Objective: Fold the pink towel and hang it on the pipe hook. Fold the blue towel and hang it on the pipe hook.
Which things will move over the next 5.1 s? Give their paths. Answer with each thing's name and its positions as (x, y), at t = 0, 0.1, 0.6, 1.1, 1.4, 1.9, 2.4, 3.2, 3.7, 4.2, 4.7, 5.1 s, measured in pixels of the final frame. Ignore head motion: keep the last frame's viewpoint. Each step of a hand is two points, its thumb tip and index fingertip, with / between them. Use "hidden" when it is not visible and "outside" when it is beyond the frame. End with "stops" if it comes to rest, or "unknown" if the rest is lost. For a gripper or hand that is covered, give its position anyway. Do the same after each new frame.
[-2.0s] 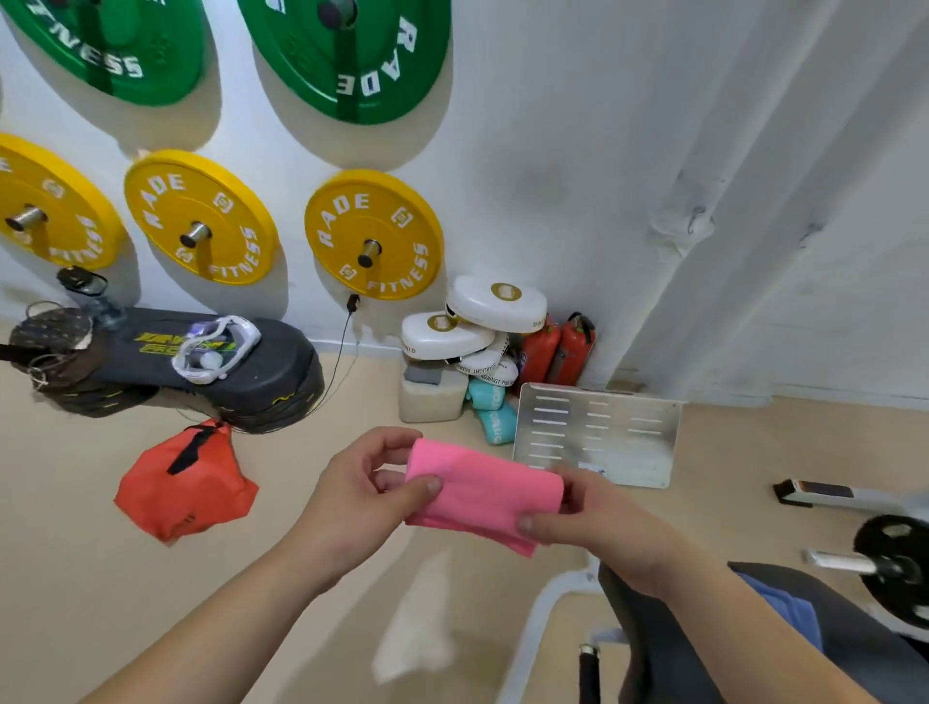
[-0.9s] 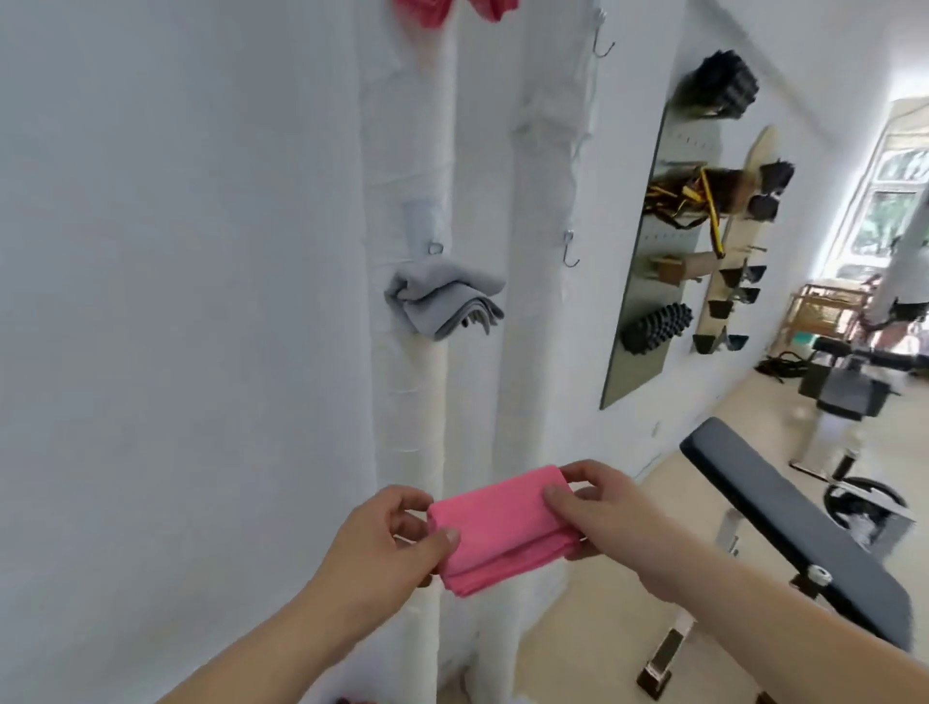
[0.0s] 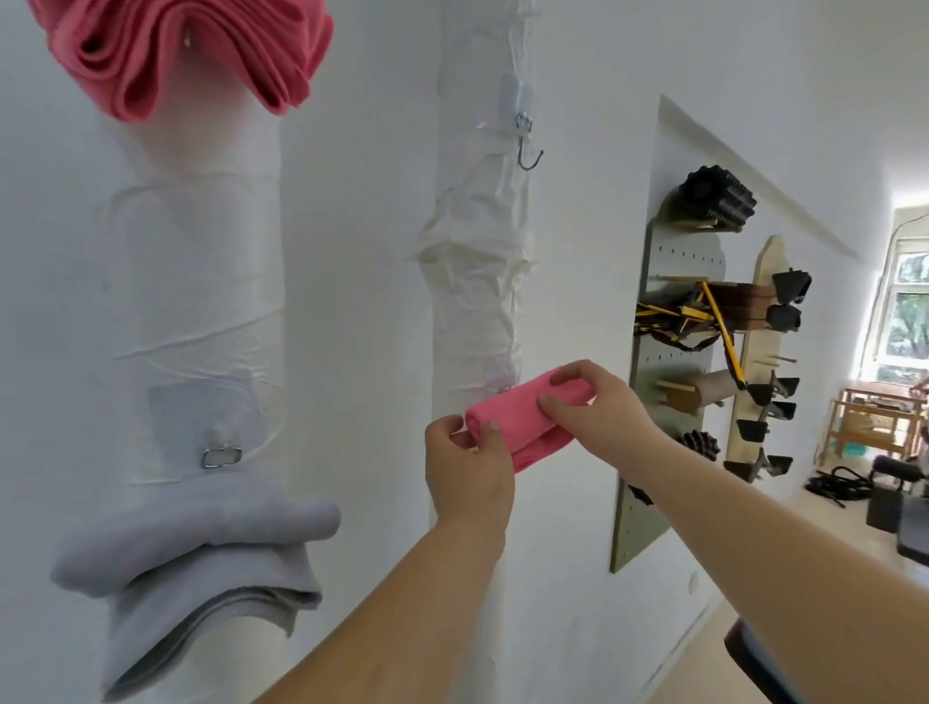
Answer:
pink towel: (525, 421) (518, 424) (521, 446) (531, 448) (529, 439) stops
left hand: (487, 418)/(466, 415) (482, 427)/(461, 426) (496, 458)/(513, 432) (545, 478)/(517, 420) (523, 445)/(512, 416) (486, 642)/(473, 564) outside unknown
right hand: (545, 396)/(552, 380) (534, 397)/(537, 392) (531, 407)/(521, 419) (551, 412)/(521, 431) (551, 400)/(544, 422) (524, 505)/(510, 496) outside unknown

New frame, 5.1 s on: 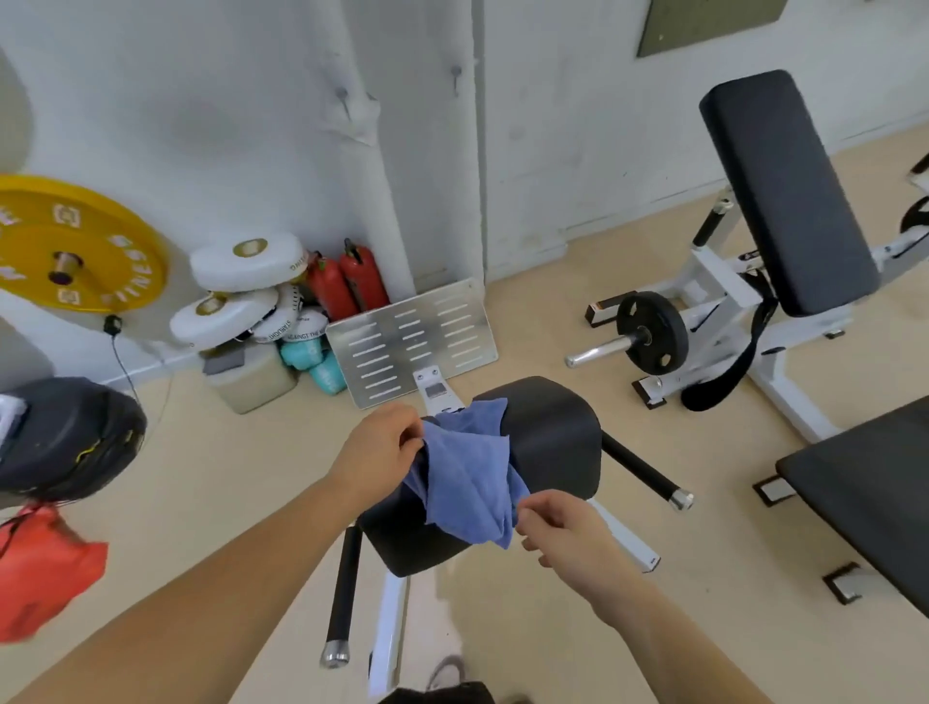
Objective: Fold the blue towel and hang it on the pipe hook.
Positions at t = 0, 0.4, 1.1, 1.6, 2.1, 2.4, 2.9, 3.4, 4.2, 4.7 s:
blue towel with printed logo: (467, 482) (451, 493) (459, 474) (509, 422) (510, 409) (493, 400) (479, 334) (422, 247) (481, 428) (515, 494)
crumpled blue towel: hidden (476, 410) (476, 410) (519, 480) (494, 494) (496, 496) (485, 491) (453, 420) stops
left hand: (412, 440)/(414, 443) (423, 491)/(409, 500) (420, 489)/(411, 491) (527, 382)/(513, 381) (405, 371)/(425, 395) (444, 305)/(425, 300) (477, 297)/(475, 299) (358, 165)/(360, 155) (400, 476)/(382, 470) (399, 573)/(424, 569)
right hand: (527, 515)/(518, 525) (484, 471)/(479, 470) (477, 428)/(495, 425) (514, 351)/(493, 345) (559, 307)/(561, 324) (550, 281)/(546, 300) (534, 247)/(499, 223) (478, 94)/(477, 96) (554, 348)/(553, 357) (660, 469)/(661, 483)

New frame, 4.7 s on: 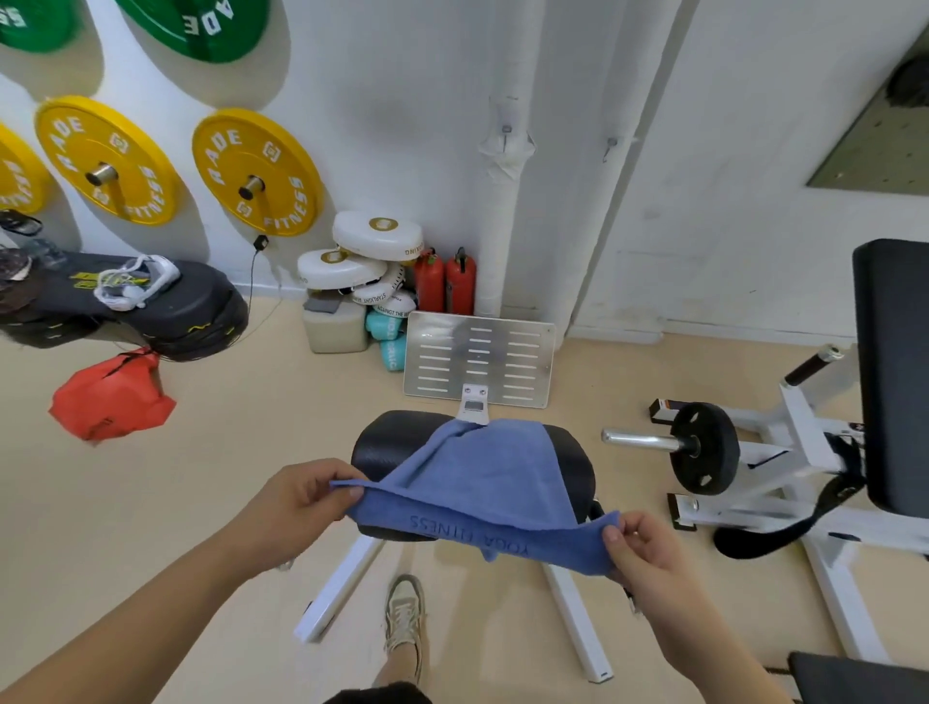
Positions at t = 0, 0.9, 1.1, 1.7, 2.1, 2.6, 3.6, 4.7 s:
blue towel with printed logo: (482, 504) (496, 480) (498, 440) (489, 445) (490, 440) (509, 429) (539, 463) (529, 362)
left hand: (351, 491)/(369, 496) (416, 440)/(423, 453) (446, 396)/(449, 405) (468, 416)/(461, 411) (463, 408)/(462, 415) (467, 410)/(470, 412) (540, 427)/(534, 441) (412, 332)/(414, 331)
right hand: (607, 531)/(603, 544) (586, 463)/(576, 463) (569, 407)/(565, 411) (536, 414)/(538, 417) (534, 408)/(534, 401) (567, 389)/(555, 381) (596, 458)/(594, 443) (644, 358)/(630, 360)

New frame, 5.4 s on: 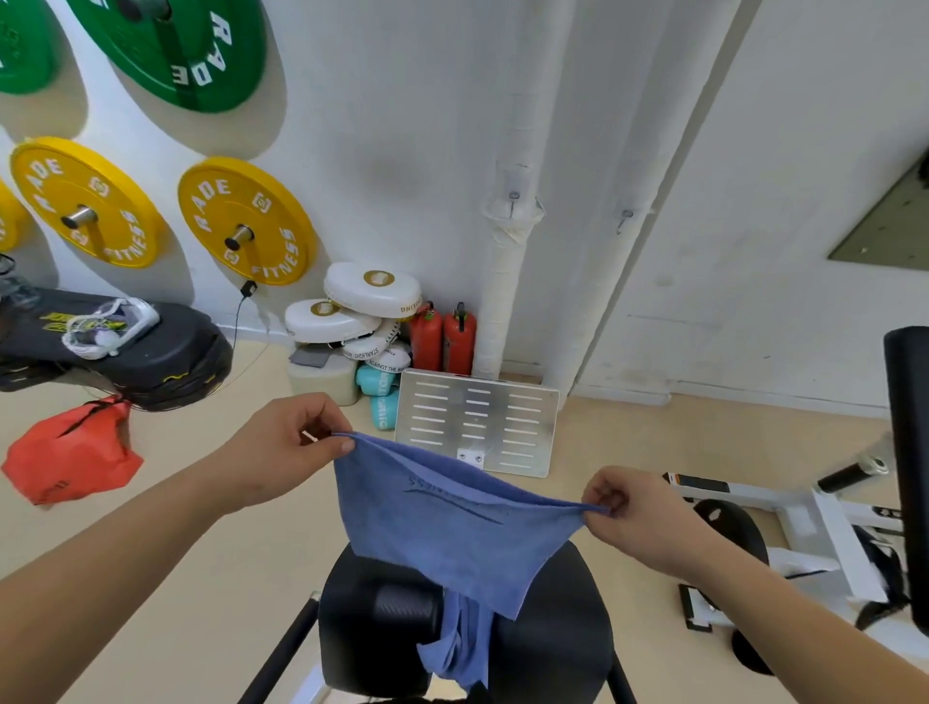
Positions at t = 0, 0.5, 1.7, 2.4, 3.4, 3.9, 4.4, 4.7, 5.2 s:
blue towel with printed logo: (457, 520) (453, 512) (447, 603) (431, 598) (435, 609) (433, 595) (435, 578) (440, 589) (439, 581)
left hand: (344, 442)/(344, 442) (329, 504)/(347, 502) (362, 586)/(374, 573) (352, 562)/(357, 567) (319, 540)/(323, 536) (364, 633)/(357, 628) (363, 537)/(367, 535) (362, 538)/(363, 531) (358, 556)/(353, 553)
right hand: (593, 521)/(590, 518) (574, 550)/(561, 534) (533, 628)/(535, 631) (492, 607)/(498, 601) (503, 624)/(517, 612) (512, 613)/(513, 606) (517, 545)/(515, 545) (518, 549)/(517, 551) (510, 556)/(518, 552)

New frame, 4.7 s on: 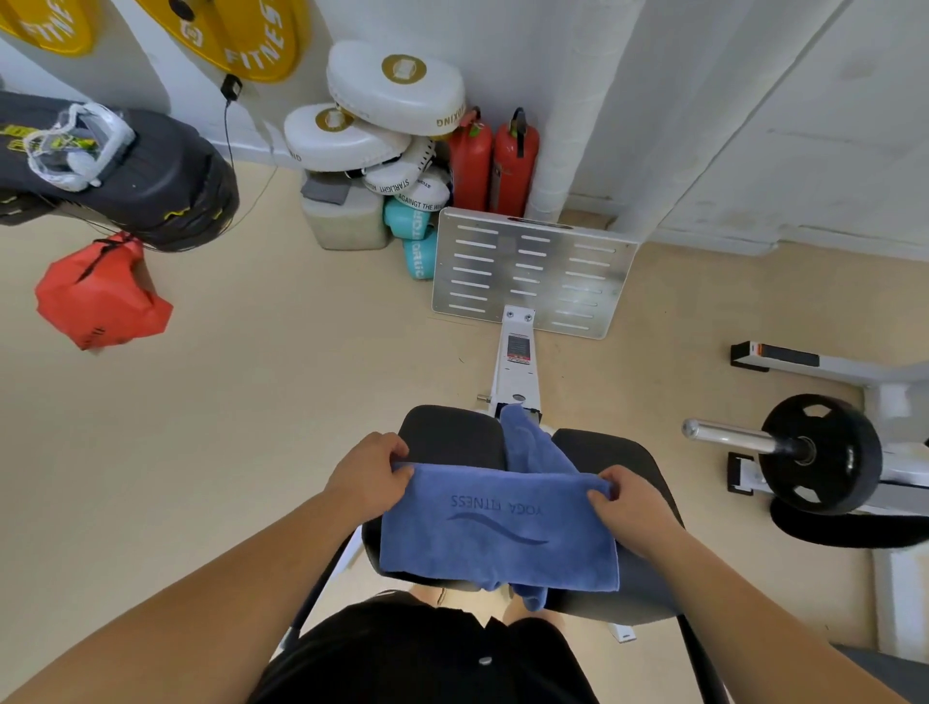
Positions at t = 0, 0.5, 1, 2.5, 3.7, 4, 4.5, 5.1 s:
blue towel with printed logo: (499, 525) (499, 524) (462, 533) (424, 521) (466, 593) outside outside outside
left hand: (405, 464)/(406, 450) (401, 490)/(395, 486) (366, 450)/(359, 459) (389, 503)/(381, 491) (450, 603)/(465, 555) outside/(394, 667) outside outside
right hand: (596, 486)/(593, 484) (587, 498)/(598, 495) (564, 523)/(567, 518) (455, 551)/(444, 512) (471, 636)/(473, 543) outside/(451, 686) outside outside

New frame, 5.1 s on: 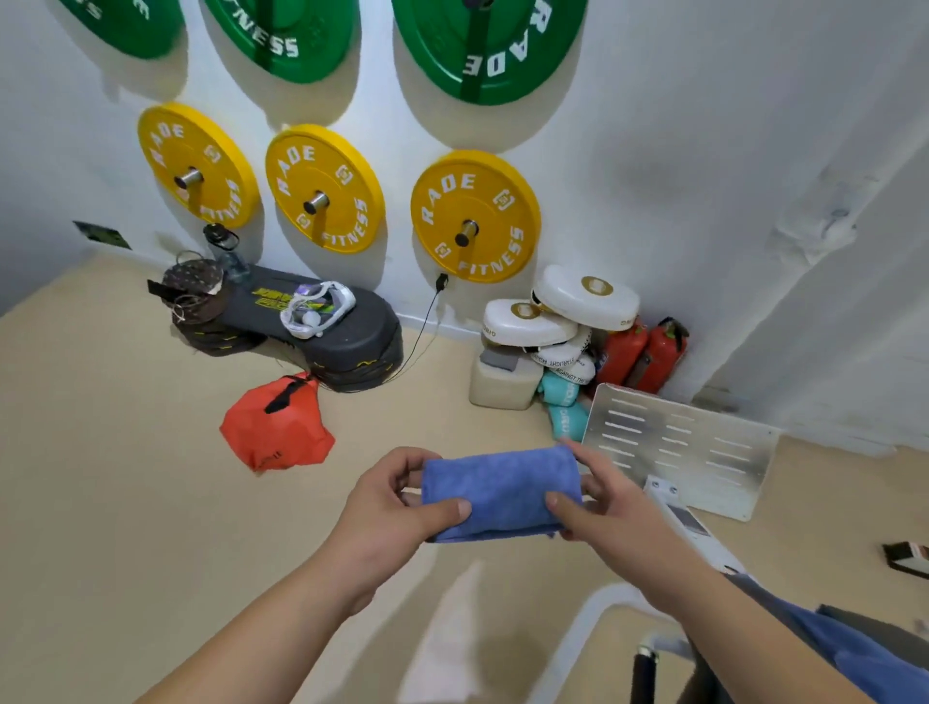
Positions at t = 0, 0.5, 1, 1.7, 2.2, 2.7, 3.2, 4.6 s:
blue towel with printed logo: (501, 494) (649, 304) (839, 158) outside outside (857, 207) (854, 216) (865, 205)
left hand: (462, 511)/(448, 475) (601, 303)/(601, 276) (793, 162)/(784, 150) outside outside (811, 214)/(809, 208) (808, 229)/(820, 226) (827, 217)/(836, 214)
right hand: (548, 497)/(557, 442) (684, 340)/(699, 310) (878, 185)/(891, 178) outside outside (868, 224)/(873, 218) (851, 226)/(844, 231) (875, 214)/(864, 213)

